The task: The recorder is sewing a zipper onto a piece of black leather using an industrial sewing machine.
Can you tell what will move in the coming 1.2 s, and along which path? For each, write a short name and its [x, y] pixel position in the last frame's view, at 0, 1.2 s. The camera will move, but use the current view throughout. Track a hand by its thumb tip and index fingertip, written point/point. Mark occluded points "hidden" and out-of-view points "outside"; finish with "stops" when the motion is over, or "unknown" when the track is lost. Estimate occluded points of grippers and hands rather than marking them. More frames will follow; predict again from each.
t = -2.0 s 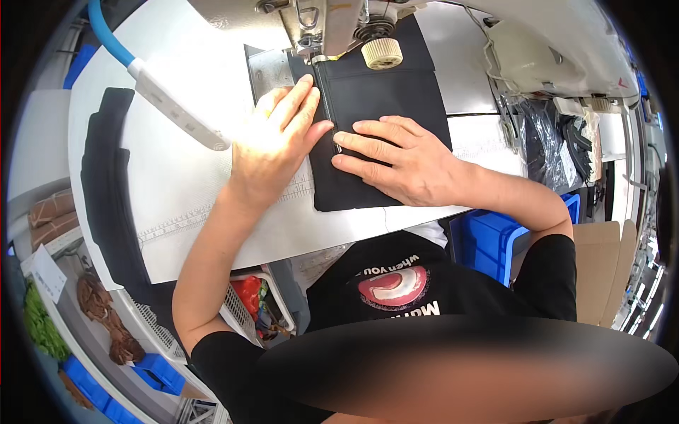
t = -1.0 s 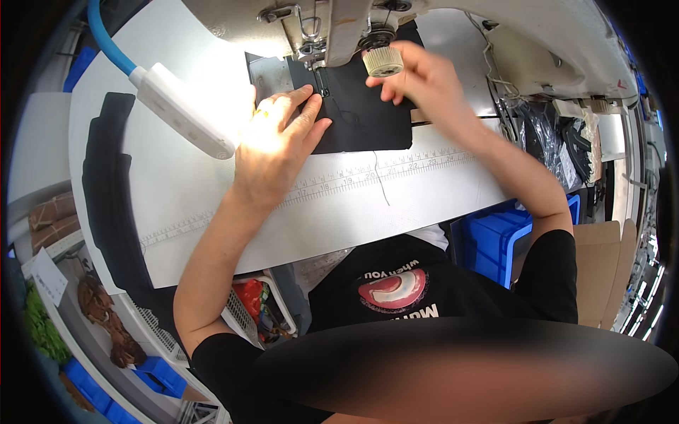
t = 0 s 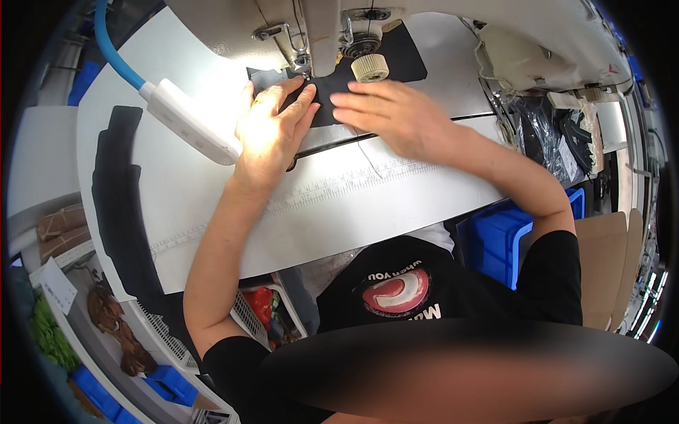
black leather panel with sewn zipper: [339, 83] [379, 97]
left hand: [311, 106]/[313, 86] [286, 104]/[291, 86]
right hand: [371, 121]/[343, 113] [469, 56]/[480, 61]

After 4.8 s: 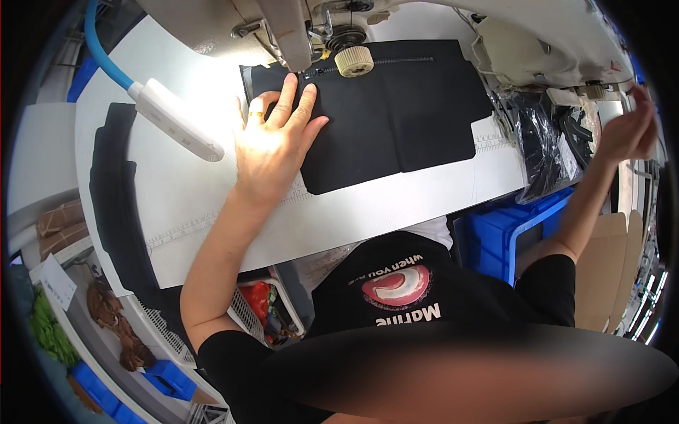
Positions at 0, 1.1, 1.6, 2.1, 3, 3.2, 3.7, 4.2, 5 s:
black leather panel with sewn zipper: [387, 111] [371, 122] [381, 104] [381, 103] [381, 102] [387, 102] [372, 218] [372, 212] [335, 223]
metal thread snips: hidden hidden hidden hidden hidden hidden [511, 125] [473, 97] [331, 119]

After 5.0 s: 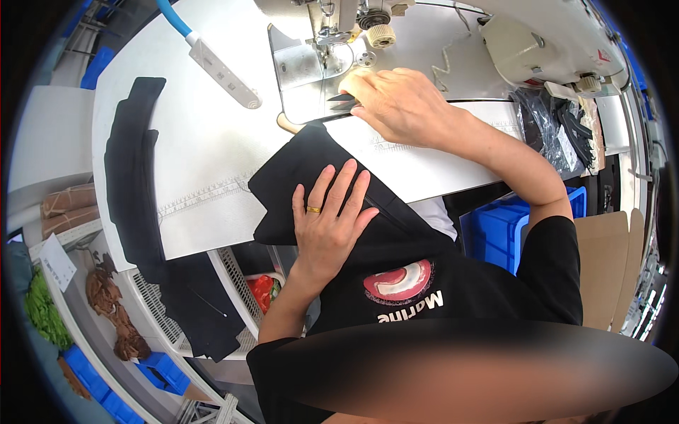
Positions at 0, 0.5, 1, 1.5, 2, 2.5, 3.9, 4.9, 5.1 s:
black leather panel with sewn zipper: [345, 207] [346, 208] [306, 177] [292, 170] [168, 272] [180, 308] stops
metal thread snips: [348, 102] [416, 57] [481, 65] stops
black leather panel with slot: hidden hidden hidden hidden hidden [139, 188] [247, 208] [196, 154] [195, 153]
left hand: [368, 212]/[365, 177] [348, 194]/[355, 164] [235, 155]/[227, 157] [235, 168]/[232, 159] [159, 297]/[165, 306] [123, 219]/[118, 215] [265, 118]/[265, 107] [208, 81]/[197, 88] [208, 80]/[196, 87]
right hand: [356, 108]/[348, 88] [417, 66]/[414, 51] [397, 127]/[383, 99] [347, 104]/[336, 88] [357, 90]/[342, 73] [363, 83]/[350, 71] [563, 251]/[561, 245] [532, 237]/[530, 223] [534, 241]/[533, 226]

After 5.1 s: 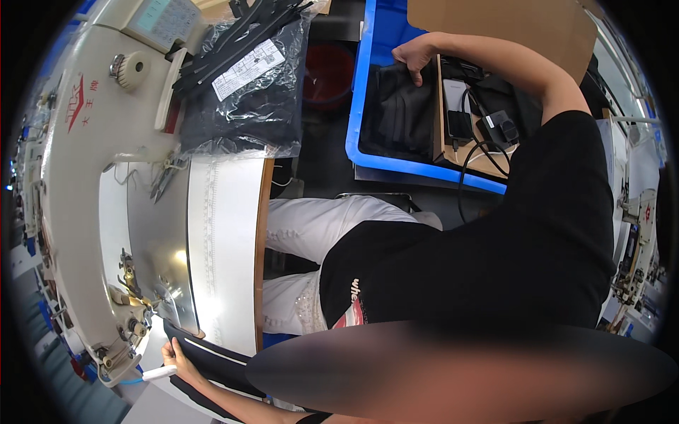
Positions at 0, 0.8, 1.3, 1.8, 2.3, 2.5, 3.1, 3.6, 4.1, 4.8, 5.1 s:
black leather panel with slot: [214, 363] [223, 350] [231, 356] [236, 345] [249, 347] [243, 334] [231, 310] [240, 313] [230, 320] stops
stack of black lining pieces: [403, 104] [317, 24] outside outside outside outside outside outside outside outside outside
left hand: [173, 338]/[175, 345] [174, 335]/[176, 339] [180, 335]/[179, 341] [180, 336]/[178, 335] [205, 334]/[205, 332] [184, 315]/[184, 315] [160, 299]/[167, 300] [168, 311]/[164, 309] [196, 339]/[187, 334] [215, 334]/[206, 328] [214, 334]/[205, 328]

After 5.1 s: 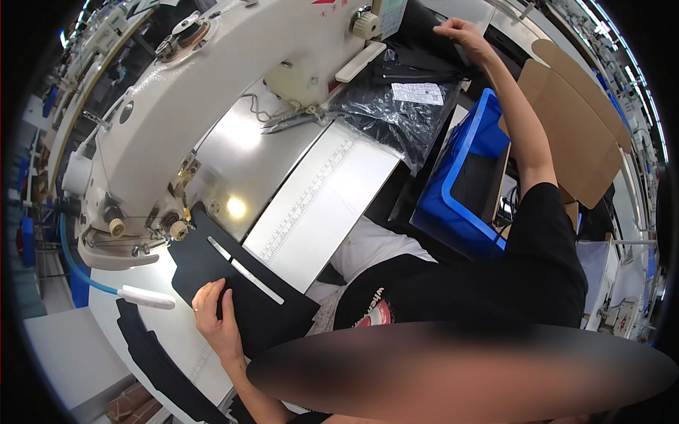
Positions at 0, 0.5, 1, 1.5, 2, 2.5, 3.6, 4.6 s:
wide black lining piece: hidden hidden hidden [422, 18] [288, 205] [294, 210] [300, 201] [285, 206]
narrow black lining strip: hidden hidden hidden hidden hidden hidden [460, 51] [299, 220]
left hand: [227, 293]/[221, 283] [229, 290]/[224, 279] [231, 283]/[227, 273] [241, 274]/[230, 258] [265, 253]/[266, 241] [276, 262]/[268, 251] [270, 255]/[267, 245] [271, 259]/[273, 245]
right hand: [436, 27]/[440, 30] [433, 41]/[426, 43] [421, 30]/[421, 36] [426, 25]/[431, 27] [338, 205]/[323, 193] [308, 171]/[302, 163] [461, 25]/[461, 15] [328, 201]/[311, 185]

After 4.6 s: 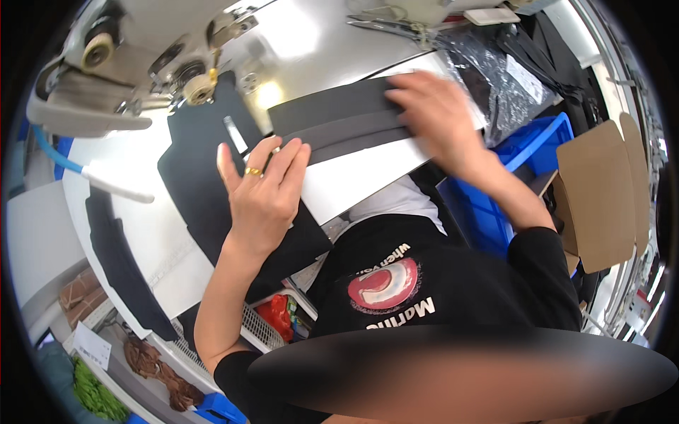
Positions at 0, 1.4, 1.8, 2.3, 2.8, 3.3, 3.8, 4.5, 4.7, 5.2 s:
wide black lining piece: [339, 111] [323, 132] [334, 117] [357, 152] [362, 149] [361, 149] [368, 126] [365, 118] [350, 108] [350, 108]
narrow black lining strip: [350, 136] [295, 141] [309, 142] [341, 163] [342, 162] [336, 158] [357, 146] [340, 131] [335, 126] [335, 126]
black zipper: hidden [498, 82] [363, 161] [316, 157] [314, 146] [300, 139] [330, 143] [335, 134] [306, 145] [310, 148]
left hand: [294, 167]/[304, 152] [286, 122]/[276, 87] [292, 121]/[285, 97] [295, 132]/[292, 103] [286, 127]/[292, 109] [276, 118]/[283, 105] [299, 113]/[291, 111] [298, 100]/[294, 100] [280, 113]/[281, 102] [274, 107]/[283, 96]
right hand: [391, 129]/[385, 102] [524, 68]/[518, 52] [386, 132]/[365, 119] [329, 134]/[307, 121] [319, 110]/[299, 85] [317, 108]/[293, 85] [334, 84]/[301, 69] [334, 79]/[308, 72] [342, 121]/[318, 115] [346, 219]/[336, 211]

